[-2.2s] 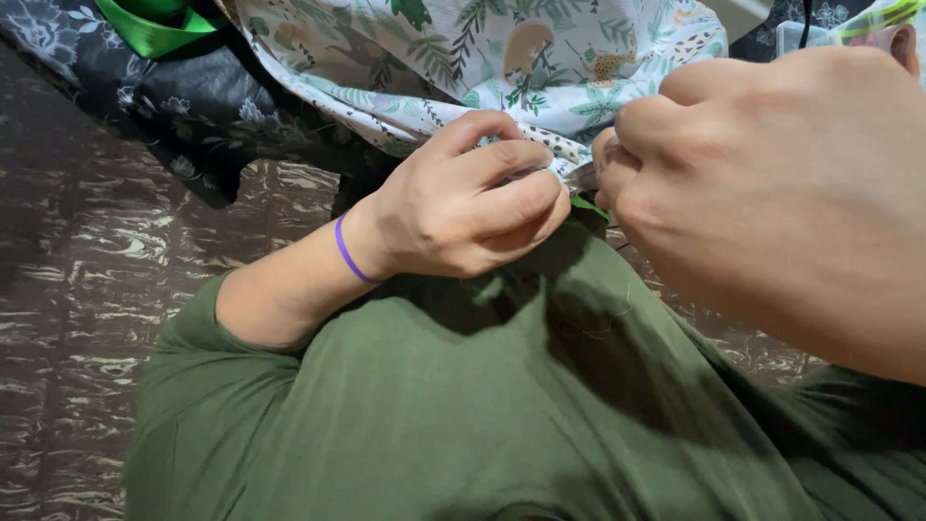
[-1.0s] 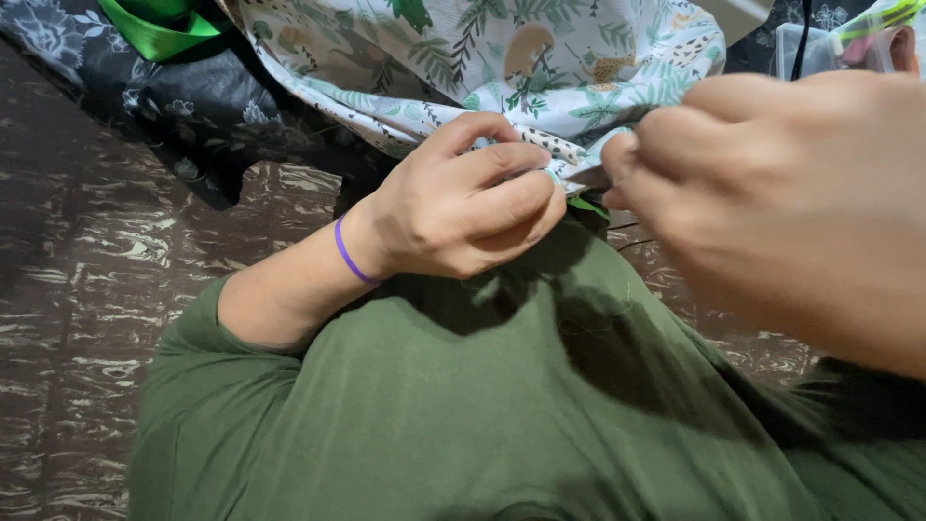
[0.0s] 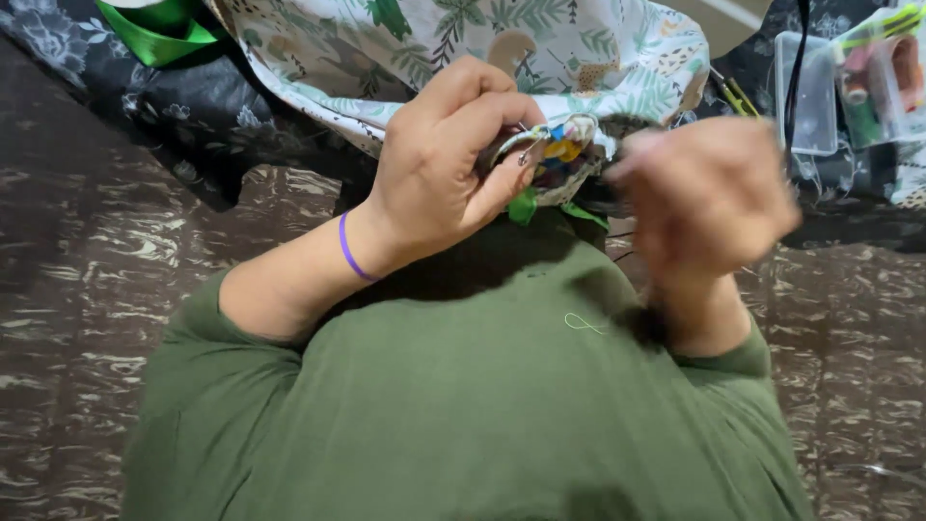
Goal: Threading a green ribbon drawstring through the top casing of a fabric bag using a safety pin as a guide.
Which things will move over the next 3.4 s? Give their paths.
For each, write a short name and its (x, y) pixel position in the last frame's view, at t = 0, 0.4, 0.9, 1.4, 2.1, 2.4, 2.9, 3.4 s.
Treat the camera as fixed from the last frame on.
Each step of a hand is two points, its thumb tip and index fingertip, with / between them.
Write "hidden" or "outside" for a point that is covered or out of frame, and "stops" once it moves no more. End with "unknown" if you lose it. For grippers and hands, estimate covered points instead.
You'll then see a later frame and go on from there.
leaf-print fabric bag with colorful lining: (470, 58) (453, 47) (454, 54) (444, 52) (441, 47) (442, 40) (438, 32) (436, 54)
green ribbon drawstring: (527, 207) (516, 207) (532, 214) (518, 211) (502, 214) (506, 212) (493, 214) (496, 231)
left hand: (531, 145)/(533, 117) (524, 138)/(531, 121) (532, 151)/(549, 127) (504, 139)/(538, 130) (486, 133)/(487, 148) (460, 99)/(446, 150) (462, 132)/(454, 147) (431, 178)/(429, 208)
right hand: (645, 137)/(642, 138) (545, 154)/(542, 127) (582, 207)/(579, 203) (572, 112)/(570, 96) (545, 119)/(540, 107) (531, 138)/(529, 125) (508, 157)/(531, 127) (531, 136)/(512, 128)

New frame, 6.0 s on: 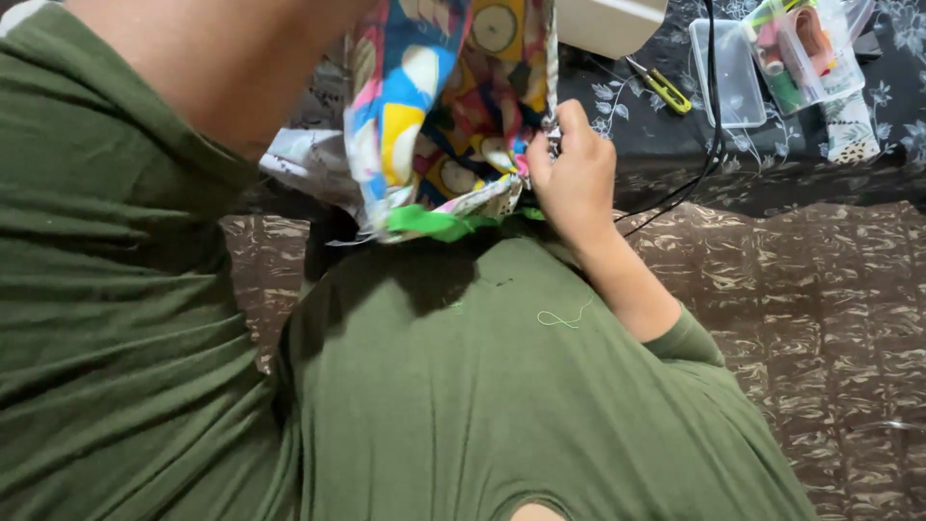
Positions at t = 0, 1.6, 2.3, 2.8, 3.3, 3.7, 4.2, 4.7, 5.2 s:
leaf-print fabric bag with colorful lining: (434, 116) (452, 105) (443, 121) (396, 94) (342, 99) (343, 95) (332, 107) (324, 109) (319, 98)
green ribbon drawstring: (441, 223) (553, 180) (560, 211) (552, 221) (505, 238) (491, 237) (472, 236) (478, 230) (494, 182)
left hand: (605, 47)/(617, 53) (523, 82)/(534, 54) unknown
right hand: (545, 136)/(556, 128) (542, 135)/(568, 102) (546, 199)/(559, 155) (552, 204)/(549, 159) (475, 188)/(475, 185) (469, 140)/(466, 140) (406, 164)/(398, 106) (409, 151)/(360, 114) (412, 50)/(405, 59)

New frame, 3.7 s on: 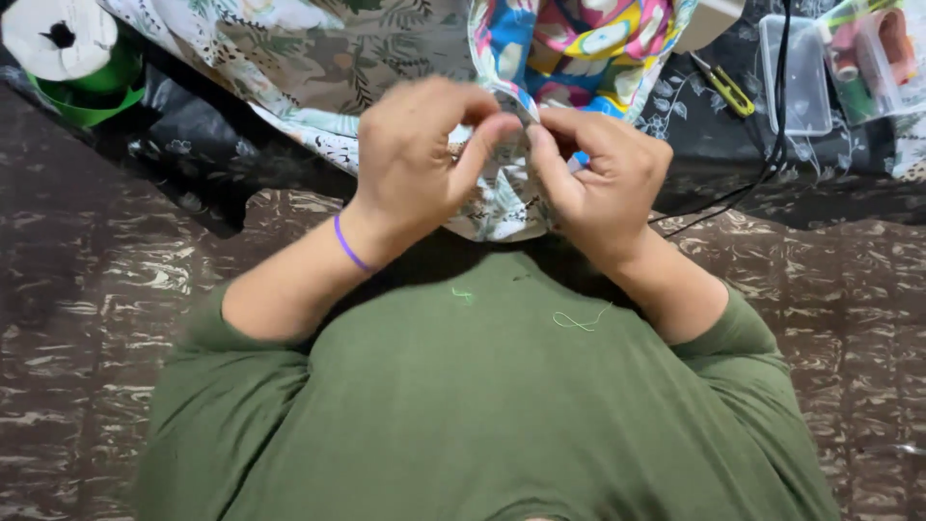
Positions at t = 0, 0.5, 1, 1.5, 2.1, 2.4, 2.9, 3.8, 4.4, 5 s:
leaf-print fabric bag with colorful lining: (420, 72) (410, 84) (400, 85) (393, 74) (411, 72) (397, 82) (400, 79) (396, 88) (393, 99) (399, 103)
green ribbon drawstring: (555, 229) (540, 227) (545, 221) (564, 172) (506, 194) (515, 207) (515, 207) (518, 226) (521, 238) (520, 236)
left hand: (512, 117)/(491, 126) (491, 151)/(462, 182) (519, 184)/(452, 136) (485, 125)/(439, 152) (454, 137)/(465, 125) (473, 152)/(467, 164) (480, 144)/(480, 155) (495, 180)/(501, 177) (500, 186)/(508, 193) (498, 180)/(505, 189)
right hand: (540, 127)/(535, 127) (480, 148)/(480, 87) (485, 135)/(437, 93) (496, 29)/(487, 37) (512, 99)/(518, 97) (506, 112)/(499, 105) (506, 141)/(501, 107) (508, 170)/(507, 159) (526, 186)/(518, 187) (514, 177)/(518, 171)

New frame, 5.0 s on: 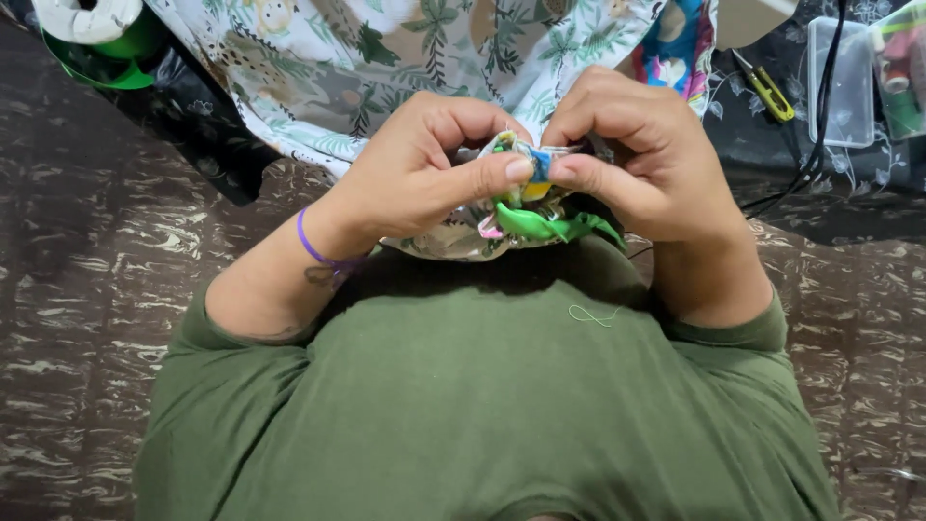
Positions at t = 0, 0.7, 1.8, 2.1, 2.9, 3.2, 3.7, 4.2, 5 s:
green ribbon drawstring: (547, 226) (544, 225) (551, 231) (550, 232) (547, 231) (543, 233) (543, 234) (543, 228) (548, 200)
left hand: (532, 165)/(536, 175) (532, 159)/(544, 167) (535, 170)/(534, 173) (538, 176)/(537, 182) (533, 178)/(538, 177) (534, 182)/(542, 179) (538, 185)/(540, 182) (539, 171)/(536, 175) (528, 172)/(564, 144)
right hand: (548, 163)/(550, 157) (536, 162)/(563, 153) (558, 163)/(578, 165) (563, 170)/(578, 172) (553, 147)/(564, 158) (552, 159)/(563, 163) (573, 155)/(576, 171) (582, 146)/(571, 158) (583, 158)/(568, 144)

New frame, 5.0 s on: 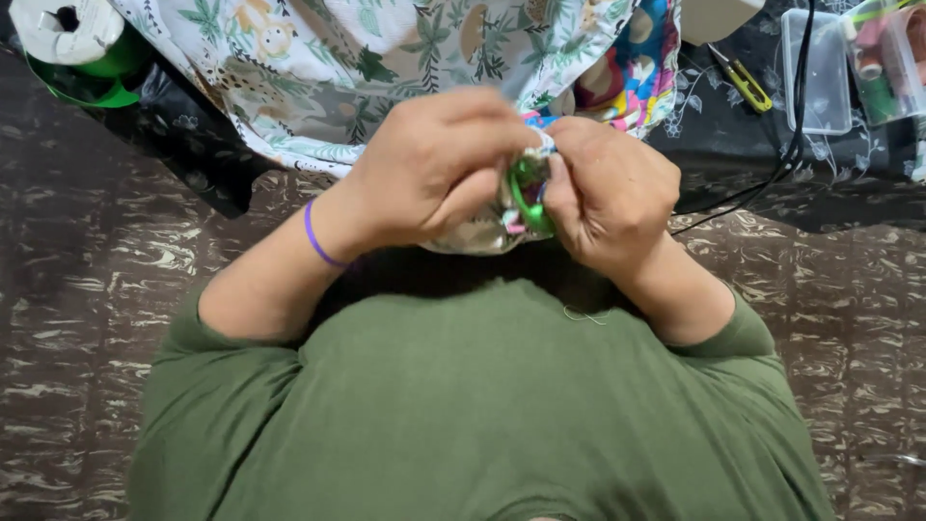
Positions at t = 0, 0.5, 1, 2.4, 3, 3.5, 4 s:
green ribbon drawstring: (527, 198) (552, 210) (580, 176) (562, 196) (559, 203) (571, 218) (570, 224)
metal safety pin: hidden hidden (622, 157) (573, 143) hidden hidden hidden
left hand: (504, 171)/(540, 143) (540, 114)/(549, 125) (541, 52)/(553, 62) (553, 141)/(557, 138) (554, 172)/(557, 150) (545, 203)/(563, 180) (538, 210)/(565, 189)
right hand: (558, 156)/(544, 143) (583, 179)/(579, 152) (637, 162)/(629, 152) (601, 150)/(595, 145) (576, 148)/(577, 149) (586, 162)/(626, 176) (576, 168)/(620, 185)

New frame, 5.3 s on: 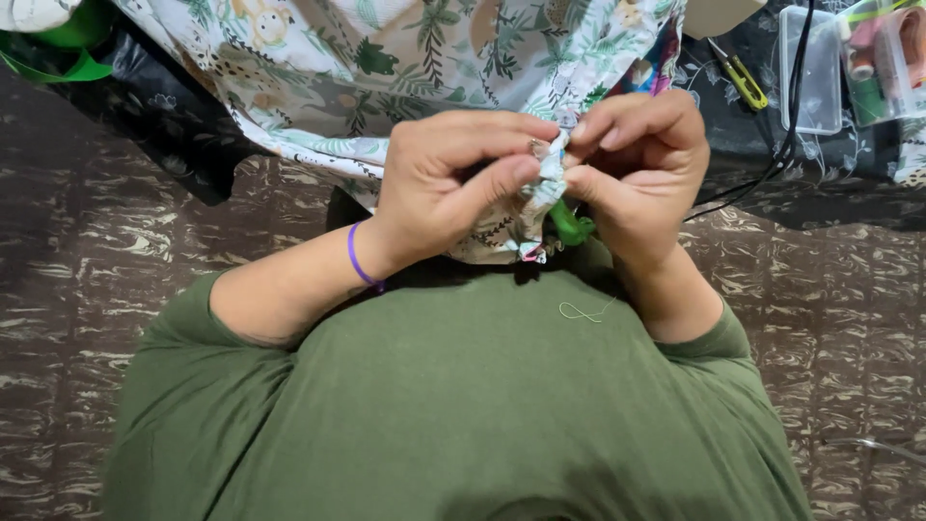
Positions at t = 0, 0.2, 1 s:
left hand: (535, 162)/(544, 154) (538, 151)/(533, 156) (481, 99)/(490, 100)
right hand: (559, 170)/(619, 144) (557, 193)/(555, 131) (553, 171)/(562, 159)

